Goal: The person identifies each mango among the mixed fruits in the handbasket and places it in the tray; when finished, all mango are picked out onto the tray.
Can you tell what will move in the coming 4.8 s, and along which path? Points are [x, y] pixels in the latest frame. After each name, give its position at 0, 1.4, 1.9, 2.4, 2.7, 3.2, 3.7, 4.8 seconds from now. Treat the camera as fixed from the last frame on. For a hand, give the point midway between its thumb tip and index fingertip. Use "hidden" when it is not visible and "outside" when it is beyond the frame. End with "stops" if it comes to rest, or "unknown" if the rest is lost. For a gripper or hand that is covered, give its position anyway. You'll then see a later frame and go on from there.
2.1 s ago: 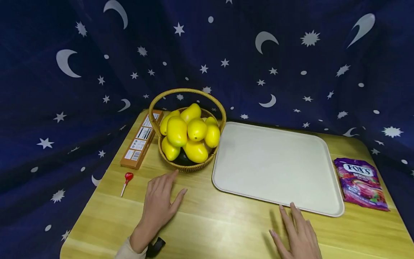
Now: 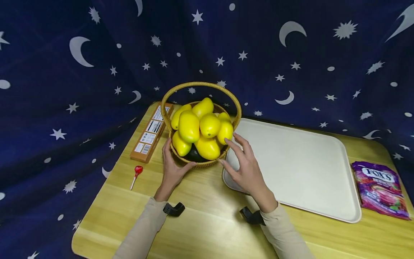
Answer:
yellow mango: [210, 125] [209, 125] [209, 126] [212, 128] [216, 130] [228, 138] [243, 147] [246, 133]
right hand: [227, 152] [209, 129] [212, 131] [215, 134] [219, 137] [231, 146] [247, 155] [249, 137]

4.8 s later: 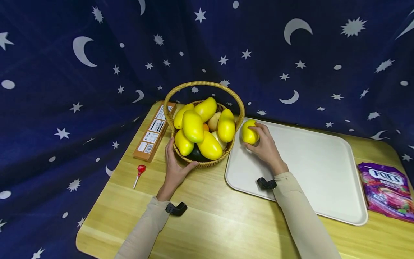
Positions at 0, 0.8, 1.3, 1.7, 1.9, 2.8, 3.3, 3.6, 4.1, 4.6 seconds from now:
yellow mango: [210, 146] [210, 146] [210, 146] [210, 146] [210, 146] [209, 147] [210, 146] [215, 148] [223, 150] [235, 152]
right hand: [252, 137] [251, 138] [253, 138] [240, 142] [231, 141] [209, 150] [212, 152] [218, 154] [229, 157] [241, 159]

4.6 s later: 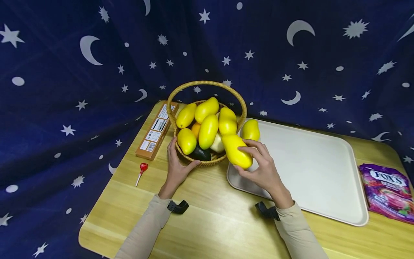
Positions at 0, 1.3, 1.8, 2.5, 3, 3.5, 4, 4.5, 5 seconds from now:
yellow mango: [237, 151] [273, 136] stops
right hand: [243, 158] [279, 139] [279, 140] [280, 141] [273, 142] [234, 144] [225, 136] [223, 133] [225, 142]

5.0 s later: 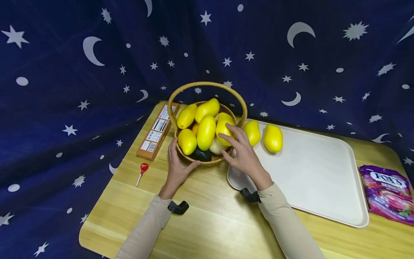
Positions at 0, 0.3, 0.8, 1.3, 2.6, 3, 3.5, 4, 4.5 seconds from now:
yellow mango: [225, 129] [226, 129] [225, 130] [225, 134] [243, 148] [265, 147] [292, 142] [295, 145] [296, 144]
right hand: [225, 142] [228, 139] [225, 140] [226, 143] [246, 159] [268, 157] [295, 149] stops

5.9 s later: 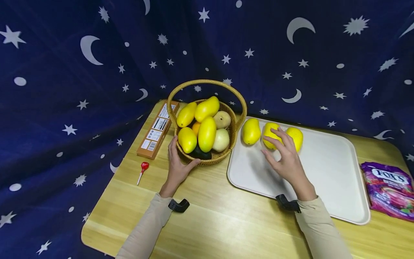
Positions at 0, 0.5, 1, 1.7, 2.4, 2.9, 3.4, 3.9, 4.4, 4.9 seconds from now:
yellow mango: [207, 135] [207, 135] [206, 134] [213, 136] [234, 139] [258, 142] [292, 136] [317, 140] [324, 147] [325, 152]
right hand: [269, 145] [216, 144] [206, 142] [214, 145] [237, 149] [261, 153] [294, 145] [319, 147] [326, 152] [327, 156]

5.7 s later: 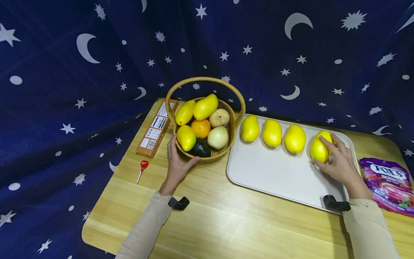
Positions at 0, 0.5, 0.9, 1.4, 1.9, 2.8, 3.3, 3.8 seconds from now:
right hand: [325, 149] [325, 149] [305, 145] [269, 146] [227, 146] [186, 139] [185, 142] [192, 144]

